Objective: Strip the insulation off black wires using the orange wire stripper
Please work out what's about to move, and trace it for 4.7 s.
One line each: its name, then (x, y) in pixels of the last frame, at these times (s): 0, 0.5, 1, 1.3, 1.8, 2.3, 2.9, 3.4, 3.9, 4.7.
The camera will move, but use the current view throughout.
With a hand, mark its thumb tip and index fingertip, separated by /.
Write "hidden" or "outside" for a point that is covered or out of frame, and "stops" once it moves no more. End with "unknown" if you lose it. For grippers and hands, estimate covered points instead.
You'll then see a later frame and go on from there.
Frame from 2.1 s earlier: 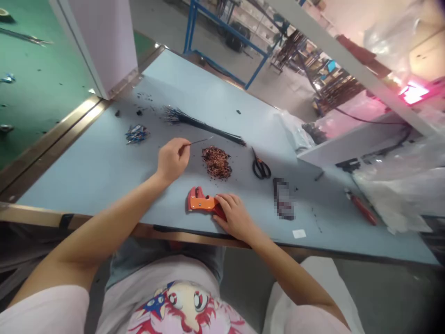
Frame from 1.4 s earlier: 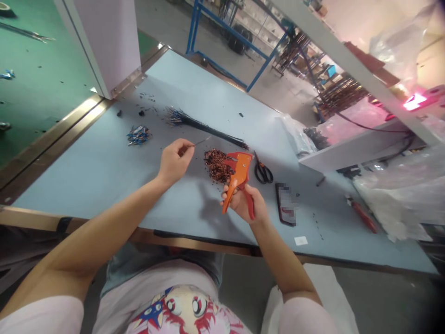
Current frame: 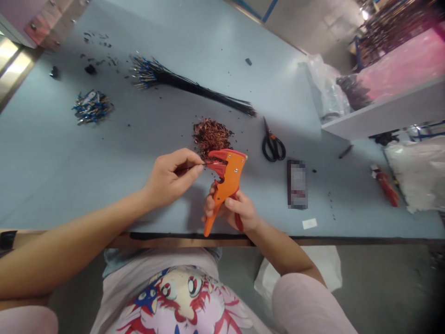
single black wire: (200, 164) (202, 180) (200, 184) (200, 184) (200, 186) (201, 182) (201, 170) (201, 178) (198, 171) (195, 169)
left hand: (200, 167)/(201, 169) (210, 183)/(219, 184) (213, 186)/(221, 190) (213, 187)/(221, 190) (214, 188)/(222, 190) (212, 185)/(221, 186) (199, 171)/(201, 174) (217, 191)/(214, 183) (203, 177)/(206, 177) (199, 176)/(195, 177)
right hand: (227, 200)/(212, 192) (228, 202)/(215, 199) (230, 201)/(221, 203) (228, 203)/(221, 204) (227, 203)/(224, 208) (226, 196)/(224, 206) (241, 183)/(216, 188) (224, 188)/(210, 185) (225, 188)/(212, 182) (221, 190)/(213, 181)

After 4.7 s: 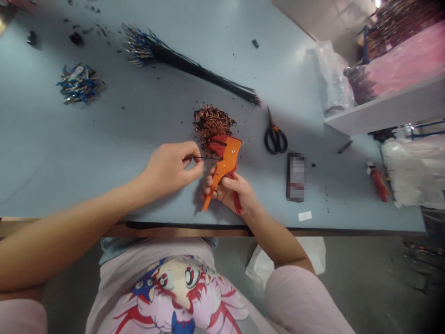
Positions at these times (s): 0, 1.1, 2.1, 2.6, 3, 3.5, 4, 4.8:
orange wire stripper: (227, 164) (228, 162) (226, 165) (233, 168) (236, 170) (241, 173) (241, 175) (242, 176)
single black wire: (196, 158) (202, 166) (211, 163) (202, 149) (203, 151) (213, 169) (213, 173) (215, 175)
left hand: (200, 165)/(195, 166) (207, 175)/(208, 177) (215, 164)/(213, 174) (204, 154)/(207, 152) (204, 154)/(205, 154) (212, 172)/(215, 175) (211, 175)/(216, 179) (211, 178)/(217, 180)
right hand: (223, 180)/(213, 171) (235, 182)/(212, 172) (218, 192)/(209, 175) (225, 195)/(214, 180) (229, 198)/(217, 182) (232, 202)/(220, 188) (231, 205)/(221, 193) (233, 199)/(228, 197)

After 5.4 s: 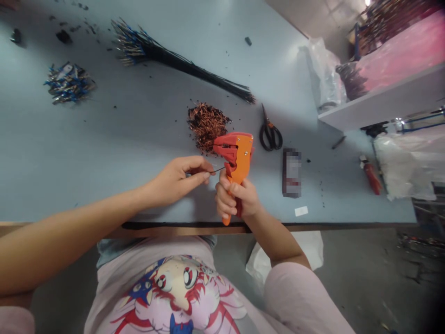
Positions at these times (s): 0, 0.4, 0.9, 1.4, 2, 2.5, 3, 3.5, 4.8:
orange wire stripper: (238, 169) (249, 156) (229, 159) (250, 160) (241, 168) (232, 170) (233, 171) (231, 171) (232, 161)
single black wire: (211, 172) (186, 146) (188, 147) (208, 173) (198, 151) (187, 142) (191, 149) (192, 151) (183, 131)
left hand: (208, 175)/(210, 178) (190, 148)/(193, 148) (194, 148)/(195, 154) (203, 174)/(202, 176) (198, 155)/(202, 153) (190, 143)/(194, 144) (193, 148)/(198, 149) (193, 151)/(199, 151) (176, 134)/(181, 135)
right hand: (232, 183)/(228, 187) (250, 173)/(232, 167) (222, 182)/(213, 165) (225, 184)/(227, 169) (228, 201)/(219, 182) (218, 197)/(213, 182) (219, 200)/(213, 186) (217, 195)/(215, 190) (228, 173)/(221, 170)

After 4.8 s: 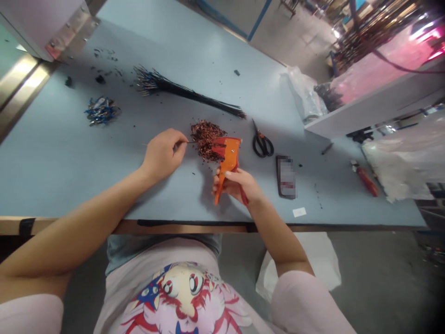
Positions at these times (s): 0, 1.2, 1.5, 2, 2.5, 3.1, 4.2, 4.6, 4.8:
orange wire stripper: (228, 163) (224, 169) (223, 169) (223, 169) (223, 170) (222, 168) (239, 161) (240, 155) (236, 158)
single black wire: (188, 142) (194, 151) (194, 153) (195, 153) (194, 154) (194, 156) (210, 177) (188, 148) (185, 152)
left hand: (182, 144)/(186, 145) (195, 151)/(195, 154) (196, 153)/(196, 156) (195, 153)/(196, 156) (195, 154)/(197, 156) (195, 156)/(195, 159) (206, 175)/(206, 180) (192, 147)/(194, 149) (197, 151)/(197, 153)
right hand: (225, 172)/(219, 172) (219, 186)/(212, 182) (217, 186)/(211, 183) (216, 184)/(212, 183) (216, 184)/(213, 185) (213, 181)/(221, 189) (220, 176)/(225, 170) (229, 164)/(228, 162) (225, 170)/(223, 166)

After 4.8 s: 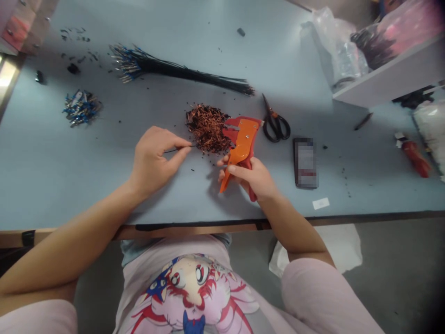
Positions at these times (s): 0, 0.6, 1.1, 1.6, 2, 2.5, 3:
orange wire stripper: (241, 150) (226, 163) (227, 174) (228, 178) (229, 177) (230, 176) (235, 163)
single black wire: (176, 149) (175, 146) (198, 167) (198, 179) (198, 179) (197, 180) (195, 167)
left hand: (190, 146)/(191, 149) (186, 144)/(188, 147) (206, 169)/(212, 169) (211, 176)/(219, 175) (211, 176)/(219, 177) (212, 178)/(221, 179) (202, 166)/(204, 167)
right hand: (226, 167)/(225, 160) (217, 186)/(212, 178) (230, 197)/(216, 190) (232, 201)/(218, 197) (228, 197)/(223, 198) (225, 196)/(226, 201) (233, 166)/(229, 178)

